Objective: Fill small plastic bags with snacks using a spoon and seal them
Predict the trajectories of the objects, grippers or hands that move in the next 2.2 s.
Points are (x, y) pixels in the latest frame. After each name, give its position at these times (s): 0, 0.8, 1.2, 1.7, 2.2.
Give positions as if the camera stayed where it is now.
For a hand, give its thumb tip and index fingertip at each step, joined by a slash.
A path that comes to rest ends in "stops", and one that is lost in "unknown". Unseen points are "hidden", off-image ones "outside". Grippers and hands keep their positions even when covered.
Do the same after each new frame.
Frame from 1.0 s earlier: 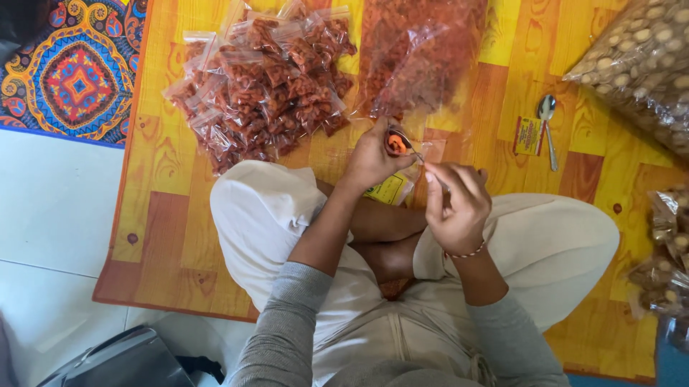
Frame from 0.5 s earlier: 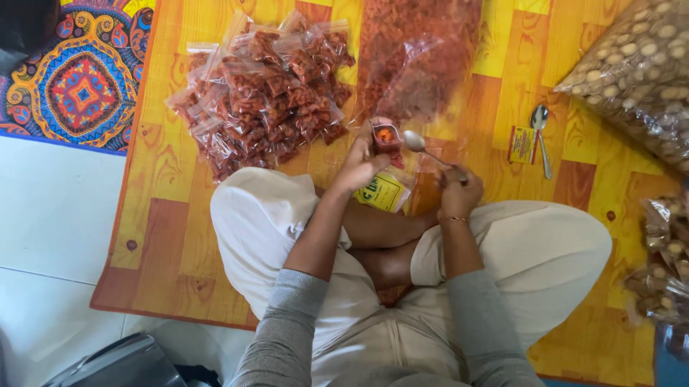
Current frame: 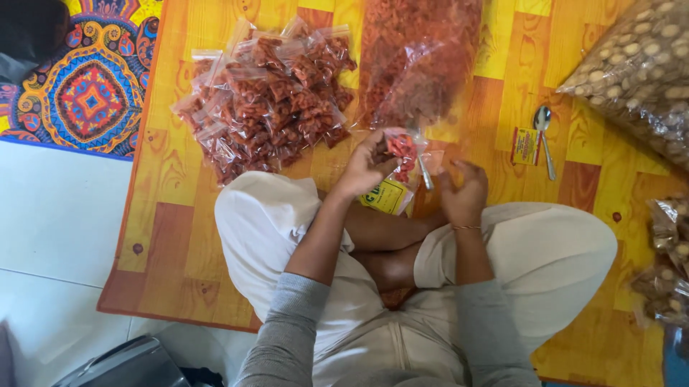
small clear plastic bag of red snacks: (401, 153) (433, 158) (433, 162) (429, 167) (424, 158)
left hand: (401, 163)/(402, 133) (426, 182)/(425, 155) (425, 172)/(425, 167) (422, 160)/(428, 151) (425, 179)/(429, 158)
right hand: (442, 169)/(454, 159) (457, 153)/(458, 151) (456, 155)/(455, 153) (443, 160)/(446, 156) (444, 155)/(444, 156)

